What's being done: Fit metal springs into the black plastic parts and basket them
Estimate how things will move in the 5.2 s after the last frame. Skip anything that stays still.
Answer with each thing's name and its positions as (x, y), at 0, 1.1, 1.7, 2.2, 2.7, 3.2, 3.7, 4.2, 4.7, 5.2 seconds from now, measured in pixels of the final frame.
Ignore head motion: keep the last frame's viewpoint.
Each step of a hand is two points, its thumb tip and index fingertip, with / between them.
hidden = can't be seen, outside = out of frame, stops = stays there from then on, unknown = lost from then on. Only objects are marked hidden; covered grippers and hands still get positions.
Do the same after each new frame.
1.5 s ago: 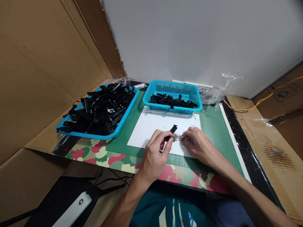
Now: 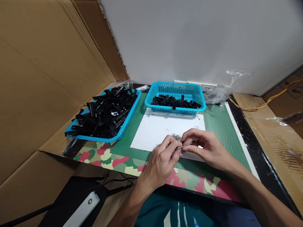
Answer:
long black plastic part: (182, 145) (178, 136) (181, 139) (180, 145) (184, 150) (185, 152) stops
thin metal pick tool: (187, 146) (185, 153) (185, 154) (191, 149) (193, 130) (191, 142) (197, 131) (201, 134) (190, 146) (207, 151)
left hand: (180, 149)/(183, 152) (175, 145)/(175, 135) (176, 147)/(182, 133) (178, 147)/(184, 138) (183, 153)/(184, 147) (182, 156)/(185, 152) (183, 156)/(184, 155) (182, 154)/(185, 151) (183, 155)/(186, 152) (183, 153)/(185, 147)
right hand: (183, 148)/(181, 143) (185, 146)/(180, 148) (187, 146)/(181, 150) (190, 144)/(185, 147) (202, 130)/(191, 130) (199, 142)/(199, 142) (205, 131)/(206, 135) (200, 134)/(199, 141) (187, 146)/(188, 150) (190, 148)/(189, 150)

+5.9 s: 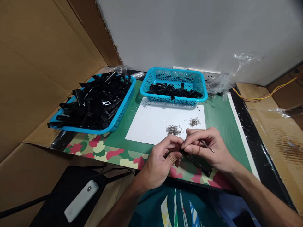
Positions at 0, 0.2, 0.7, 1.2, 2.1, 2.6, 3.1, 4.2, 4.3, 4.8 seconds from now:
long black plastic part: (195, 161) (194, 161) (195, 164) (196, 166) (194, 160) (185, 144) (184, 146) stops
thin metal pick tool: (208, 146) (208, 147) (210, 150) (211, 153) (215, 156) (197, 126) (195, 129) (190, 134) (190, 133) (188, 131)
left hand: (183, 152)/(182, 149) (182, 150)/(182, 149) (186, 154)/(185, 151) (188, 153)/(186, 150) (184, 152)/(183, 146) (181, 147)/(184, 142) (182, 149)/(185, 145) (183, 149)/(185, 145) (183, 149)/(186, 145) (184, 150)/(187, 149)
right hand: (183, 148)/(182, 151) (182, 149)/(181, 149) (185, 151)/(184, 151) (186, 155)/(189, 155) (193, 152)/(182, 142) (202, 126)/(191, 122) (186, 140)/(188, 137) (185, 142)/(185, 146) (185, 142)/(185, 144) (186, 140)/(183, 138)

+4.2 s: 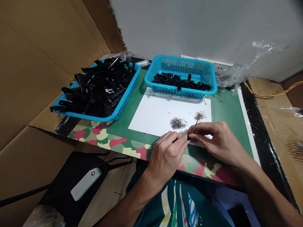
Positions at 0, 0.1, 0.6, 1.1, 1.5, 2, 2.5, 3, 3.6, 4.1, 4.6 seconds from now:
thin metal pick tool: (195, 127) (195, 126) (194, 123) (193, 137) (199, 139) (199, 140) (203, 122) (196, 126) (197, 126) (209, 118) (225, 98)
left hand: (186, 141)/(189, 137) (187, 141)/(190, 138) (187, 142)/(191, 142) (187, 142)/(190, 140) (187, 142)/(191, 139) (186, 142)/(190, 139) (186, 141)/(189, 137) (187, 142)/(190, 140) (186, 142)/(189, 143) (186, 142)/(190, 138) (184, 136)/(186, 128)
right hand: (189, 134)/(189, 139) (189, 134)/(189, 137) (190, 133)/(187, 131) (192, 139)/(190, 142) (196, 143)/(195, 146) (195, 144)/(196, 148) (202, 129)/(193, 126) (189, 131)/(192, 129) (190, 132)/(193, 137) (199, 125)/(200, 122) (216, 102)/(214, 101)

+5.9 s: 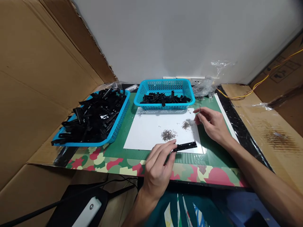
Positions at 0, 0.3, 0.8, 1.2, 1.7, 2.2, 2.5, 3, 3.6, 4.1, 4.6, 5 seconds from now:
long black plastic part: (183, 147) (183, 148) (162, 98) (175, 94) hidden hidden hidden hidden hidden hidden hidden hidden
long black plastic part: hidden hidden hidden hidden hidden hidden hidden hidden (97, 117) (169, 132) (181, 142) (184, 144)
thin metal pick tool: (200, 111) (199, 111) (198, 114) (196, 119) (191, 130) (187, 134) (187, 134) (190, 128) (189, 131) (184, 129) (190, 134) (187, 136)
left hand: (172, 152)/(179, 148) (172, 153)/(179, 147) (165, 102)/(167, 94) (176, 96)/(176, 96) (126, 93)/(129, 96) (93, 123)/(88, 126) (97, 125)/(94, 126) (96, 118)/(92, 119) (102, 111)/(99, 114) (169, 140)/(167, 131) (180, 148)/(184, 141) (183, 150)/(188, 143)
right hand: (198, 114)/(194, 114) (198, 114)/(194, 115) (199, 116)/(193, 117) (197, 120)/(192, 124) (191, 131)/(191, 134) (191, 135)/(192, 137) (191, 135)/(192, 137) (190, 132)/(194, 135) (189, 132)/(190, 133) (188, 129)/(187, 126) (190, 136)/(190, 125) (191, 136)/(189, 129)

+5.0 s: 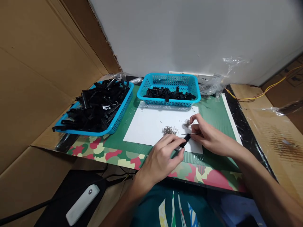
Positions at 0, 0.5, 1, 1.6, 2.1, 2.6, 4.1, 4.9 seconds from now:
long black plastic part: (184, 142) (182, 142) (180, 142) (181, 142) (182, 142) (182, 142) (174, 130) (180, 139)
thin metal pick tool: (188, 134) (190, 134) (189, 134) (190, 135) (188, 133) (194, 132) (192, 128) (190, 139)
left hand: (182, 148)/(189, 142) (182, 147)/(186, 140) (180, 146)/(184, 139) (180, 147)/(185, 140) (181, 147)/(185, 141) (180, 146)/(185, 140) (172, 140)/(177, 134) (183, 152)/(178, 152)
right hand: (193, 134)/(191, 127) (191, 134)/(190, 129) (190, 135)/(188, 133) (191, 135)/(189, 133) (198, 137)/(188, 138) (194, 135)/(189, 129) (184, 131)/(184, 135) (178, 154)/(176, 155)

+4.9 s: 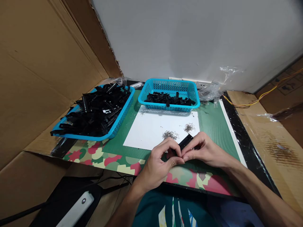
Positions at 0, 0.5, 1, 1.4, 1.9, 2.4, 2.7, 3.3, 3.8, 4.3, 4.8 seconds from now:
long black plastic part: (183, 144) (178, 141) (178, 141) (178, 138) (184, 148) (183, 148) (183, 148) (183, 148) (182, 141) (182, 142) (180, 139)
thin metal pick tool: (192, 144) (191, 152) (190, 149) (191, 145) (193, 140) (192, 140) (192, 142) (196, 138) (190, 138) (193, 134) (189, 148)
left hand: (185, 157)/(180, 157) (183, 153)/(177, 153) (178, 147)/(178, 152) (178, 147)/(180, 147) (186, 156)/(188, 148) (185, 154)/(187, 149) (184, 153)/(187, 150) (184, 153)/(187, 151) (182, 152)/(186, 138) (180, 152)/(186, 135) (179, 152)/(185, 152)
right hand: (181, 160)/(179, 160) (185, 154)/(184, 163) (184, 151)/(182, 156) (186, 144)/(185, 147) (189, 142)/(192, 146) (188, 141)/(192, 146) (190, 143)/(189, 146) (194, 139)/(194, 145) (189, 137)/(188, 143) (186, 139)/(190, 147) (181, 156)/(186, 163)

